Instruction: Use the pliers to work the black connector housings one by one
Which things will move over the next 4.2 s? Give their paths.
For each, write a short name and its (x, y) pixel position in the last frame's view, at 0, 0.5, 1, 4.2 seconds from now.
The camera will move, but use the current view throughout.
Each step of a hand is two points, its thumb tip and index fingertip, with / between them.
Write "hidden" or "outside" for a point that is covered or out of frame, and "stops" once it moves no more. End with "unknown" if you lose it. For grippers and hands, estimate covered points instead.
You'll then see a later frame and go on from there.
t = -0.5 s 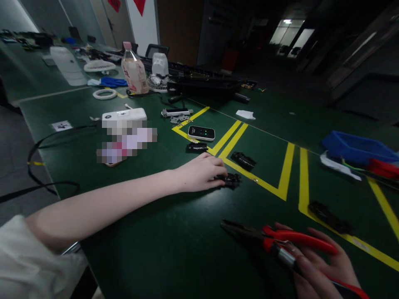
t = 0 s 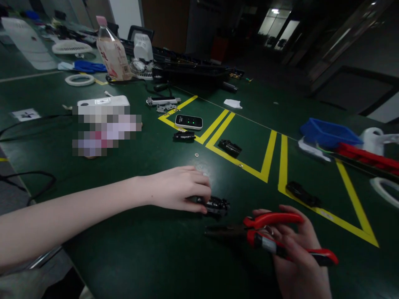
red-handled needle-nose pliers: (256, 232) (253, 230) (248, 224) (248, 188)
black connector housing: (212, 205) (214, 204) (202, 187) (203, 191)
left hand: (204, 209)/(204, 203) (203, 211)/(192, 202) (202, 201)/(203, 183) (204, 205)/(204, 192)
right hand: (282, 227)/(281, 206) (281, 228)/(280, 208) (267, 231)/(282, 205) (252, 186)/(245, 175)

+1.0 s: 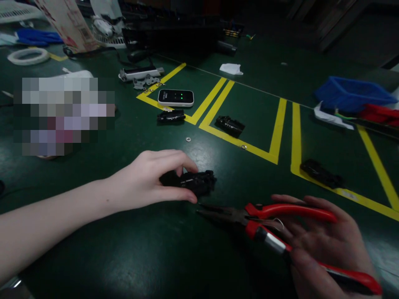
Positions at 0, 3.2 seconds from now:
red-handled needle-nose pliers: (257, 222) (255, 175)
left hand: (195, 201)/(196, 175) (199, 204)/(199, 186)
right hand: (286, 237)/(304, 195) (260, 171)/(251, 158)

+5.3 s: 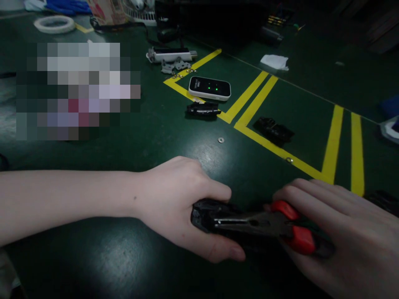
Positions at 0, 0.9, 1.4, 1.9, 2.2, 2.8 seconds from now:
red-handled needle-nose pliers: (284, 227) (278, 223) (271, 221) (270, 218) stops
left hand: (237, 257)/(203, 215) (229, 264)/(204, 214) (227, 264)/(203, 214) (227, 261)/(201, 212) (231, 254)/(205, 211) (234, 244)/(208, 210)
right hand: (287, 221)/(278, 211) (284, 212)/(280, 213) (279, 212)/(269, 208) (278, 213)/(268, 205) (283, 215)/(271, 209) (284, 216)/(272, 206)

